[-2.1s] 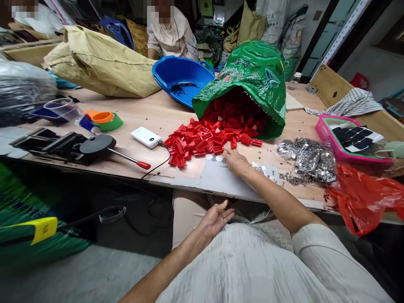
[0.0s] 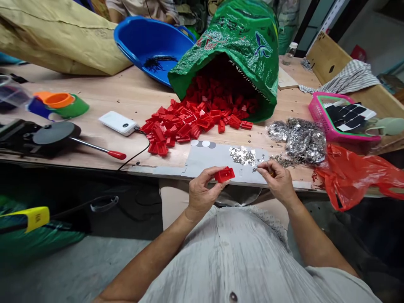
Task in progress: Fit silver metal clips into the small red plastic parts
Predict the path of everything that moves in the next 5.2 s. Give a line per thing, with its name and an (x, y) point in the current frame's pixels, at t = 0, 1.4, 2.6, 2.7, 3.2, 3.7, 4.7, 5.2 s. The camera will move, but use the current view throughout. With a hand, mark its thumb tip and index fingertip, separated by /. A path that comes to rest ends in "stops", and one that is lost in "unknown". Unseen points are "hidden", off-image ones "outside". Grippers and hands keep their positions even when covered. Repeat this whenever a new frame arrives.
small yellow-handled screwdriver: (270, 170) (248, 171) hidden hidden (251, 164) (242, 178) (240, 175) (238, 176)
silver metal clip: hidden hidden hidden hidden (242, 167) (232, 181) (232, 176) hidden
left hand: (229, 182)/(224, 169) (232, 186)/(231, 175) (221, 185)/(216, 174) (221, 185)/(216, 174) (219, 180)/(216, 168) (227, 186)/(228, 171) (229, 184)/(224, 173) (230, 179)/(233, 168)
right hand: (259, 169)/(259, 169) (236, 177)/(240, 175) (247, 165)/(244, 164) (246, 164)/(244, 163) (241, 167)/(244, 165) (229, 184)/(235, 180) (235, 180)/(232, 176) (237, 178)/(232, 176)

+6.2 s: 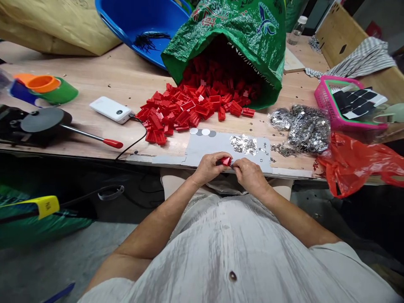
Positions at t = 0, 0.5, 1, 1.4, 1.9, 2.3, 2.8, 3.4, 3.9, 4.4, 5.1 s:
small red plastic housing: (225, 161) (223, 162) (227, 168) (228, 167) (228, 168) (226, 167) (227, 169) (226, 171) (223, 177) hidden hidden
left hand: (229, 167)/(232, 161) (230, 169)/(229, 159) (224, 162)/(220, 168) (224, 162)/(219, 166) (223, 160)/(225, 165) (222, 159)/(224, 163) (223, 164)/(220, 170) (224, 169)/(219, 174) (225, 179)/(219, 178) (205, 153)/(205, 146) (194, 129)/(186, 125)
right hand: (235, 167)/(232, 167) (241, 168)/(236, 165) (236, 173)/(228, 161) (237, 173)/(229, 161) (236, 171)/(229, 162) (239, 165)/(231, 161) (235, 169)/(236, 174) (233, 172)/(235, 177) (274, 159)/(271, 157) (273, 160)/(271, 159) (276, 155)/(278, 158)

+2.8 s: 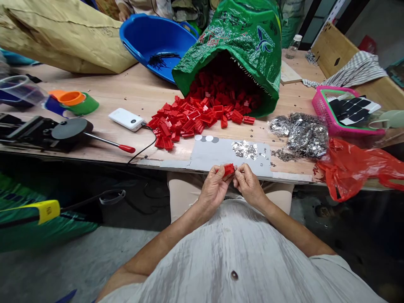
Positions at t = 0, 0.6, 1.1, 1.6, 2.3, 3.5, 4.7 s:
small red plastic housing: (229, 171) (227, 173) (226, 180) hidden hidden hidden hidden
small red plastic housing: hidden hidden hidden hidden (192, 131) (228, 171) (233, 181)
left hand: (225, 166)/(222, 172) (226, 171)/(221, 177) (227, 182)/(221, 182) (208, 157)/(208, 150) (199, 135)/(191, 132) (233, 177)/(232, 166) (236, 186)/(239, 174)
right hand: (236, 171)/(237, 177) (234, 174)/(236, 179) (274, 163)/(272, 161) (273, 164)/(272, 163) (276, 159)/(279, 162) (239, 170)/(238, 172) (239, 178)/(245, 175)

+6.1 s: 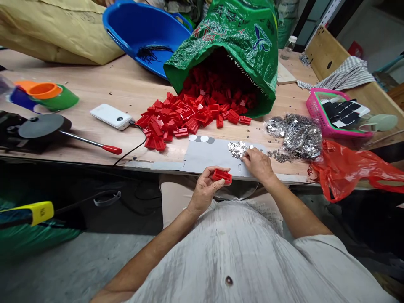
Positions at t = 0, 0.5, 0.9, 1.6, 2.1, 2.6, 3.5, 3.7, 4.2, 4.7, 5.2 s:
small red plastic housing: (222, 177) (220, 173) (225, 174) (226, 174) (218, 168) (218, 167) (218, 167) (216, 169) (224, 176) (227, 177) (224, 175)
small yellow-handled screwdriver: (254, 168) (249, 169) (244, 171) (243, 172) (238, 171) (234, 171) (225, 172) (232, 170) hidden hidden hidden
silver metal clip: hidden (243, 159) (232, 174) (233, 176) hidden hidden hidden hidden hidden hidden hidden
left hand: (225, 180)/(222, 171) (222, 174)/(221, 165) (229, 178)/(226, 163) (228, 176)/(227, 163) (226, 175)/(224, 164) (223, 174)/(225, 162) (224, 174)/(224, 165) (224, 175)/(222, 165) (222, 168)/(222, 174) (222, 167)/(224, 173) (223, 172)/(217, 178)
right hand: (244, 157)/(245, 158) (244, 158)/(245, 158) (230, 176)/(234, 174) (232, 177)/(236, 174) (237, 169)/(232, 166) (232, 173)/(227, 171) (228, 173)/(225, 173) (233, 174)/(229, 172) (231, 182)/(224, 171) (236, 175)/(228, 173) (232, 176)/(233, 183)

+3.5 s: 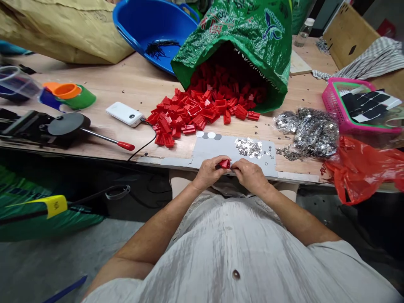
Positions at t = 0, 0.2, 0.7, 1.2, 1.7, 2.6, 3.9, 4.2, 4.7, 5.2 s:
small red plastic housing: (225, 163) (223, 166) (231, 174) (233, 175) (231, 172) (230, 180) hidden hidden hidden hidden
small red plastic housing: hidden hidden hidden hidden hidden hidden (183, 148) (212, 168) (223, 170) (228, 169)
small yellow-handled screwdriver: (232, 168) (239, 167) hidden hidden hidden hidden (284, 158) (285, 158) (280, 161) (262, 170)
silver metal clip: hidden hidden hidden hidden hidden hidden hidden (275, 151) (265, 156) (245, 167)
left hand: (231, 171)/(231, 162) (231, 172)/(229, 162) (228, 165)/(229, 171) (229, 164)/(231, 170) (230, 169)/(224, 175) (232, 180)/(229, 180) (185, 154)/(177, 148) (213, 174)/(213, 164) (228, 169)/(228, 160) (237, 178)/(232, 160)
right hand: (235, 170)/(232, 170) (240, 171)/(235, 169) (238, 180)/(231, 169) (243, 173)/(234, 170) (238, 174)/(240, 181) (274, 160)/(274, 158) (278, 156)/(277, 155) (278, 154)/(278, 153) (269, 158)/(269, 158) (250, 170)/(250, 170)

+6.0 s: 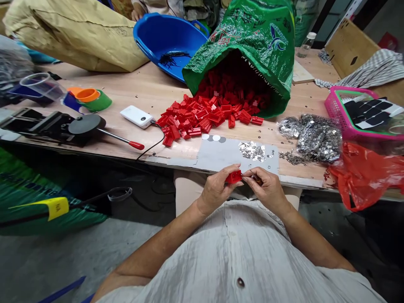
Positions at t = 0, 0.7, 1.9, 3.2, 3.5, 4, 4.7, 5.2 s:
small yellow-handled screwdriver: (256, 178) (256, 178) (254, 171) (260, 175) (260, 173) (260, 171) stops
left hand: (242, 185)/(241, 170) (244, 186)/(244, 173) (245, 184)/(243, 173) (242, 187)/(235, 177) (230, 173)/(227, 170) (224, 166)/(230, 170) (242, 179)/(240, 162) (243, 180)/(241, 162)
right hand: (246, 179)/(244, 179) (247, 180)/(244, 183) (242, 175)/(249, 174) (250, 177)/(248, 172) (257, 161)/(256, 161) (256, 158)/(256, 158) (248, 173)/(248, 171) (246, 173)/(248, 173)

